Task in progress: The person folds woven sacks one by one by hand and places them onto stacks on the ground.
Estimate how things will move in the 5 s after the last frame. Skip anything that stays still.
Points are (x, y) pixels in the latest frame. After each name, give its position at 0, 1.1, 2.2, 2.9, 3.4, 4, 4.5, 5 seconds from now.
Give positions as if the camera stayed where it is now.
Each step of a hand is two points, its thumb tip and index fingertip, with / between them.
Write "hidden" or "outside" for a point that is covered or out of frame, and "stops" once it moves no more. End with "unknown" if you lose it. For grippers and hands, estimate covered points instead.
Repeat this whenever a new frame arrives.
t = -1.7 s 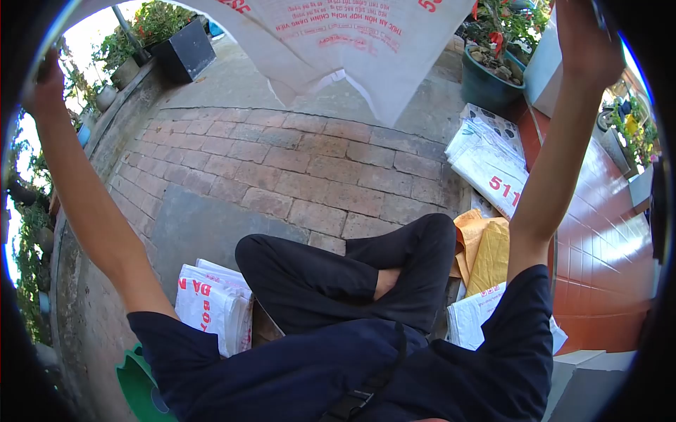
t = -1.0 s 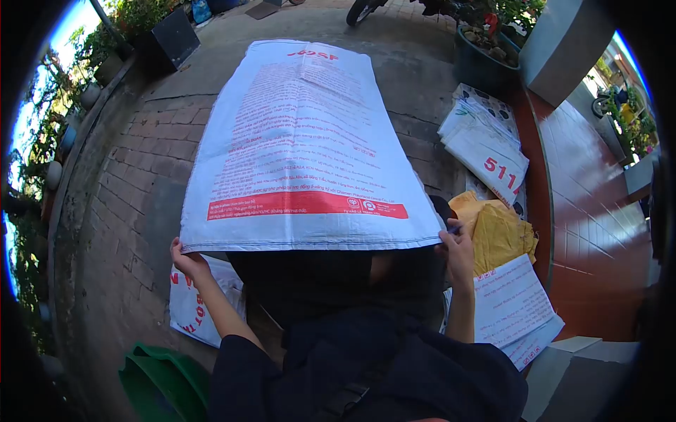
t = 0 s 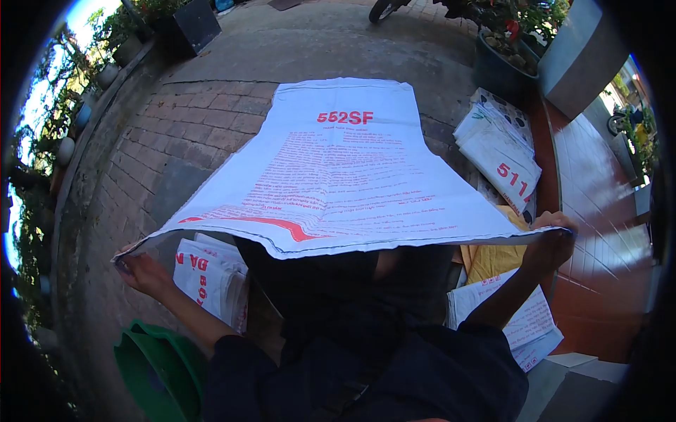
white woven sack marked 552SF: (338, 174) (332, 128) (349, 140) (350, 137) (349, 136) (348, 144) (330, 140) (323, 148)
left hand: (123, 256)/(121, 246) (210, 95)/(203, 99) (250, 185)/(245, 185) (244, 173)/(245, 180) (244, 168)/(245, 177) (242, 185)/(240, 190) (226, 149)/(224, 146) (221, 180)/(213, 192)
right hand: (557, 230)/(553, 219) (446, 82)/(449, 88) (418, 193)/(428, 188) (422, 182)/(429, 180) (412, 181)/(422, 185) (417, 183)/(418, 185) (408, 185)/(416, 184) (410, 174)/(421, 181)

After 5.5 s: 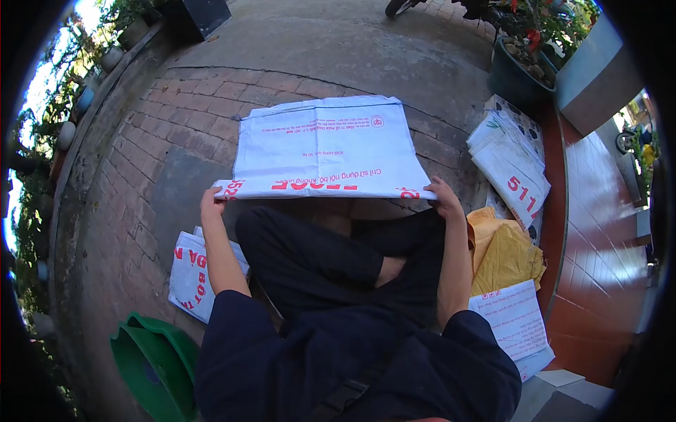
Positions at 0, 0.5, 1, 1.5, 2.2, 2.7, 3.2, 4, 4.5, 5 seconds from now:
white woven sack marked 552SF: (325, 150) (334, 170) (322, 176) (372, 185) (367, 190) (364, 202) (361, 204) (363, 203) (378, 175) (381, 204)
left hand: (222, 188)/(221, 185) (203, 189)/(206, 190) (214, 127)/(200, 112) (410, 263)/(424, 252) (316, 241)/(294, 222) (305, 258)/(319, 238) (295, 263)/(312, 246) (315, 254)/(314, 246) (322, 210)/(323, 164) (335, 197)/(334, 192)
right hand: (423, 188)/(421, 183) (447, 214)/(439, 197) (406, 213)/(416, 198) (418, 242)/(429, 208) (420, 234)/(417, 226) (419, 240)/(424, 226) (418, 250)/(417, 239) (419, 248)/(443, 212) (425, 182)/(420, 178) (436, 225)/(438, 212)

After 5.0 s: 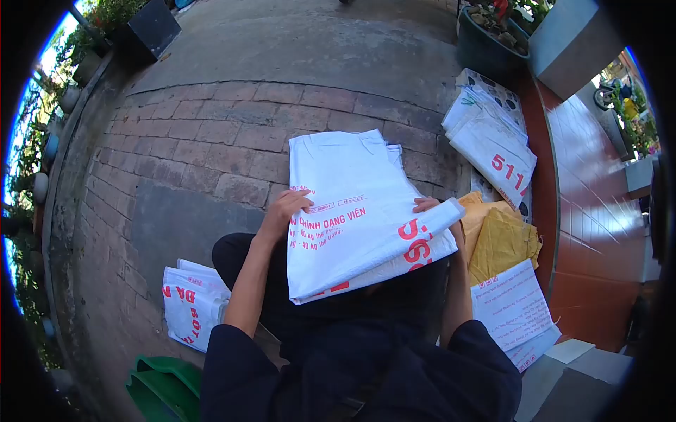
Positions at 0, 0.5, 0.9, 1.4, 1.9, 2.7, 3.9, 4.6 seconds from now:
white woven sack marked 552SF: (357, 214) (345, 175) (339, 185) (335, 184) (176, 234) (193, 330) (189, 328) (219, 323)
left hand: (307, 213)/(305, 208) (306, 212)/(305, 206) (295, 219)/(294, 214) (296, 190)/(302, 190) (184, 231)/(188, 223) (226, 330)/(223, 324) (182, 319)/(173, 329) (314, 226)/(309, 215)
right hand: (420, 227)/(420, 213) (402, 163)/(415, 147) (378, 181)/(384, 166) (377, 182)/(394, 165) (377, 176)/(387, 164) (375, 183)/(383, 170) (373, 191)/(379, 180) (475, 291)/(503, 282)

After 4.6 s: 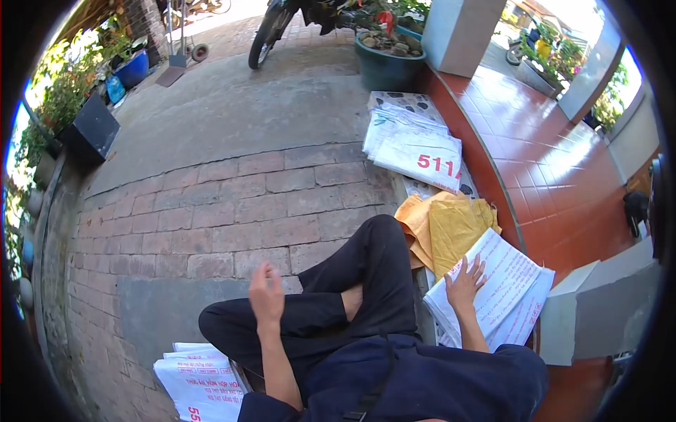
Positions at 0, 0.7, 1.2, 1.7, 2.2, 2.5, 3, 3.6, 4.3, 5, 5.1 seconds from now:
white woven sack marked 551F: (484, 285) (480, 291) (473, 286) (471, 287) (471, 280) (467, 282) (470, 272) (462, 259) (452, 266) (462, 281) (461, 278)
left hand: (275, 273)/(267, 265) (355, 269)/(339, 251) (354, 269)/(340, 251) (355, 269)/(341, 252) (434, 331)/(438, 321) (427, 324)/(436, 315) (429, 308)/(432, 289) (410, 283)/(388, 259) (407, 266)/(395, 247) (431, 317)/(428, 315) (433, 316)/(429, 310)
right hand: (447, 277)/(469, 258) (499, 294)/(527, 283) (487, 293)/(515, 281) (470, 273)/(484, 255) (442, 314)/(471, 278) (438, 325)/(448, 296) (455, 286)/(443, 290) (407, 242)/(405, 224) (448, 337)/(448, 315) (436, 317)/(438, 313) (438, 309)/(438, 307)

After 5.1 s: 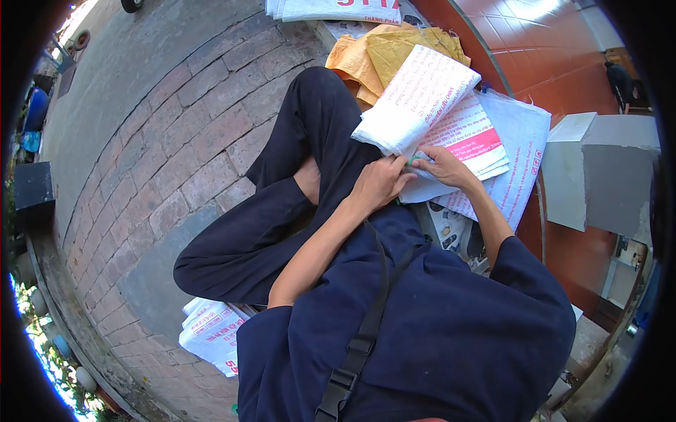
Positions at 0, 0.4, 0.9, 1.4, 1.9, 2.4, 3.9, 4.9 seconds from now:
white woven sack marked 551F: (433, 121) (430, 116) (222, 21) hidden (138, 133) (172, 174) (159, 239) (196, 166)
left hand: (409, 175)/(402, 169) (391, 141)/(387, 140) unknown
right hand: (413, 165)/(414, 162) (410, 128)/(398, 135) unknown

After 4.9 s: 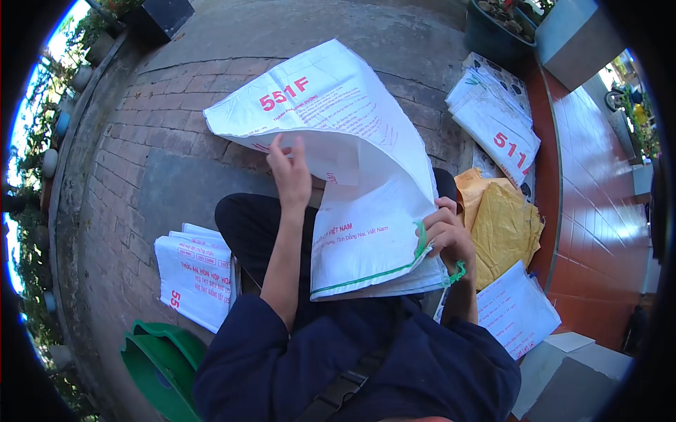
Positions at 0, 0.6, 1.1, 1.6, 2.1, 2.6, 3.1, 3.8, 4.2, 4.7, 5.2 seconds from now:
white woven sack marked 551F: (354, 169) (369, 157) (383, 154) (391, 158) (392, 149) (387, 147) (338, 187) (334, 181) (305, 192) (323, 202) (332, 119)
left hand: (298, 142)/(280, 137) (349, 71)/(346, 65) (391, 166)/(393, 145) (374, 255)/(387, 230) (393, 226)/(394, 181) (309, 125)/(311, 131) (276, 150)/(275, 129) (359, 278)/(363, 269) (272, 274)/(267, 247) (261, 218)/(247, 196) (285, 138)/(282, 138)
right hand: (423, 243)/(430, 252) (428, 247)/(432, 249) (444, 240)/(455, 236) (514, 230)/(502, 216) (454, 239)/(456, 225) (487, 242)/(484, 229) (400, 303)/(396, 279) (484, 319)/(476, 296) (404, 246)/(407, 211) (410, 270)/(398, 235) (401, 93)/(406, 86)

